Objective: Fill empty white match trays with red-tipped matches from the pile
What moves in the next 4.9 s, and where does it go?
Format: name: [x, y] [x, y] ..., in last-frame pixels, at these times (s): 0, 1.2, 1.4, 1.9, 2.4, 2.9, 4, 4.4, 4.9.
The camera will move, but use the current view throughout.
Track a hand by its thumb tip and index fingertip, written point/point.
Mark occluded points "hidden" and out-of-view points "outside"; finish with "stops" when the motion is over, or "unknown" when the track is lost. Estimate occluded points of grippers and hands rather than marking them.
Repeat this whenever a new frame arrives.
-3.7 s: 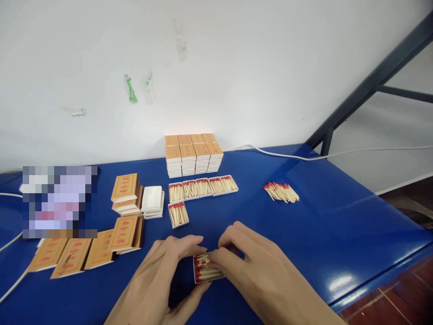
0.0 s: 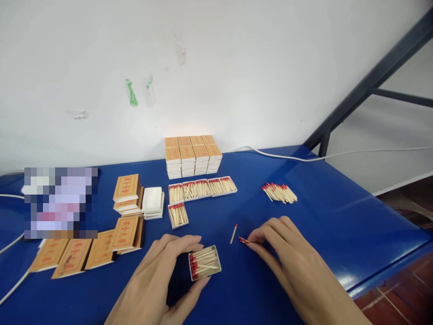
white tray filled with matches: [205, 263] [205, 267] [205, 266] [206, 264] [208, 269] [207, 272] [210, 271] [214, 260] [214, 263]
small bunch of red-tipped matches: [250, 244] [208, 263] [207, 263] hidden hidden hidden hidden hidden hidden
single red-tipped match: [233, 234] [233, 234] [233, 234] [233, 234] [238, 241] [212, 260] hidden hidden hidden
left hand: [199, 267]/[200, 242] [200, 269]/[201, 242] [199, 270]/[200, 241] [203, 270]/[200, 241] [203, 273]/[205, 247] [201, 274]/[210, 258] [193, 280]/[208, 246] [196, 271]/[202, 236] [195, 272]/[206, 247]
right hand: [252, 239]/[251, 246] [216, 261]/[214, 271] [216, 262]/[216, 274] [227, 245]/[222, 250] [242, 235]/[239, 242] [224, 259]/[220, 263] [220, 286]/[208, 251] [226, 271]/[211, 247] [233, 256]/[222, 232]

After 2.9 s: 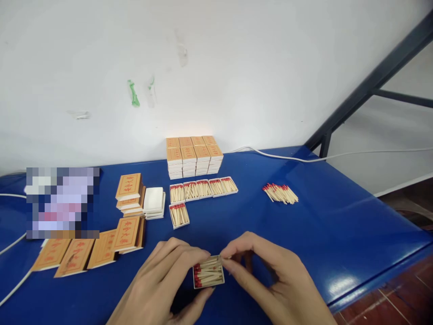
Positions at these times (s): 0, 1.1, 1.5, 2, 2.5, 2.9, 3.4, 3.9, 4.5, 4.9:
white tray filled with matches: [208, 272] [211, 270] [215, 260] [215, 263] [215, 262] [215, 262] [215, 263] [213, 264] stops
small bunch of red-tipped matches: hidden hidden hidden hidden [271, 192] [270, 194] [253, 212] [214, 259] hidden hidden
left hand: [202, 274]/[211, 258] [194, 280]/[209, 246] [197, 271]/[203, 236] [196, 272]/[207, 247] stops
right hand: [225, 259]/[221, 263] [221, 286]/[209, 251] [227, 271]/[212, 247] [234, 256]/[223, 232] [270, 192]/[269, 195] [272, 193]/[272, 199] [254, 212]/[255, 219] [236, 259]/[220, 265] [227, 262]/[220, 279] [210, 270]/[205, 279]

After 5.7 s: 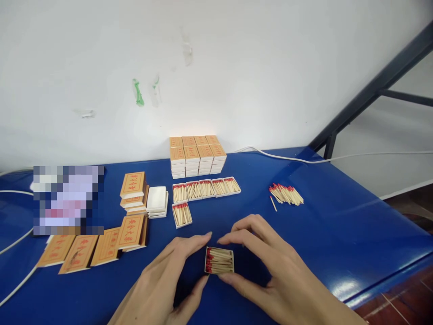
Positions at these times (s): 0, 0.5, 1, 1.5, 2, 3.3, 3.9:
white tray filled with matches: [219, 260] [225, 258] [224, 254] [222, 253] [220, 246] [198, 213] [198, 210]
left hand: [200, 271]/[210, 239] [199, 270]/[207, 235] [199, 270]/[207, 236] [200, 272]/[211, 241] [199, 269]/[211, 243] [189, 261]/[188, 223] [190, 260]/[188, 223]
right hand: [225, 270]/[217, 249] [222, 280]/[220, 233] [223, 273]/[216, 240] [221, 270]/[216, 240] [224, 261]/[216, 231] [206, 223]/[198, 200] [208, 221]/[199, 198]

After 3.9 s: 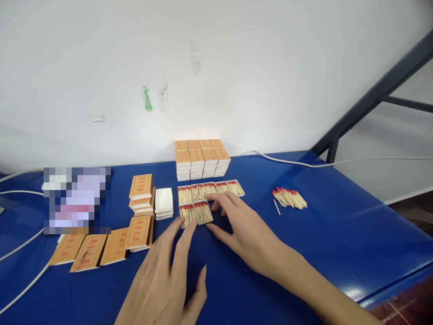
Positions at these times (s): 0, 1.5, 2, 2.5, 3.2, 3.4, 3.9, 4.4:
empty white match tray: [164, 200] [189, 230] [211, 271] stops
small bunch of red-tipped matches: hidden hidden hidden hidden [273, 202] [273, 201] [266, 215] [266, 214]
right hand: [213, 223]/[204, 200] [202, 242]/[198, 248] [253, 258]/[233, 266] [274, 202]/[275, 209] [275, 196]/[274, 202] [273, 196]/[275, 200] [264, 208]/[269, 215] [261, 208]/[271, 218]

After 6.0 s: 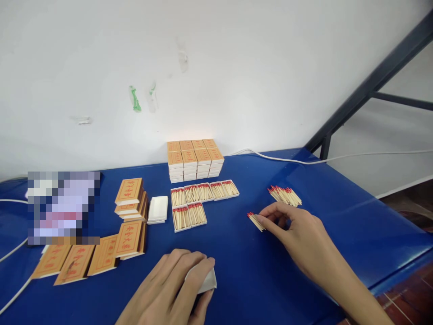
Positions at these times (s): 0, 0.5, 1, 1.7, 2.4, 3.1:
single red-tipped match: hidden hidden hidden [269, 203] [259, 222] hidden
right hand: [255, 212]/[260, 222] [253, 211]/[259, 223] [262, 204]/[265, 213] [275, 199]/[275, 206] [264, 215]/[265, 221] [275, 201]/[275, 205]

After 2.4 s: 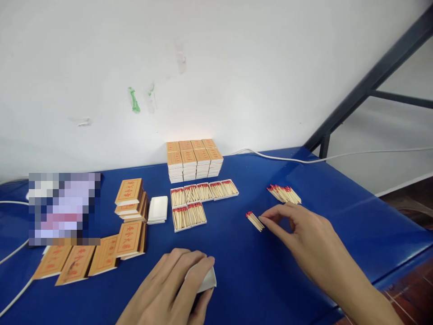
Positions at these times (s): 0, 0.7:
right hand: [264, 214]/[264, 220] [275, 200]/[275, 205]

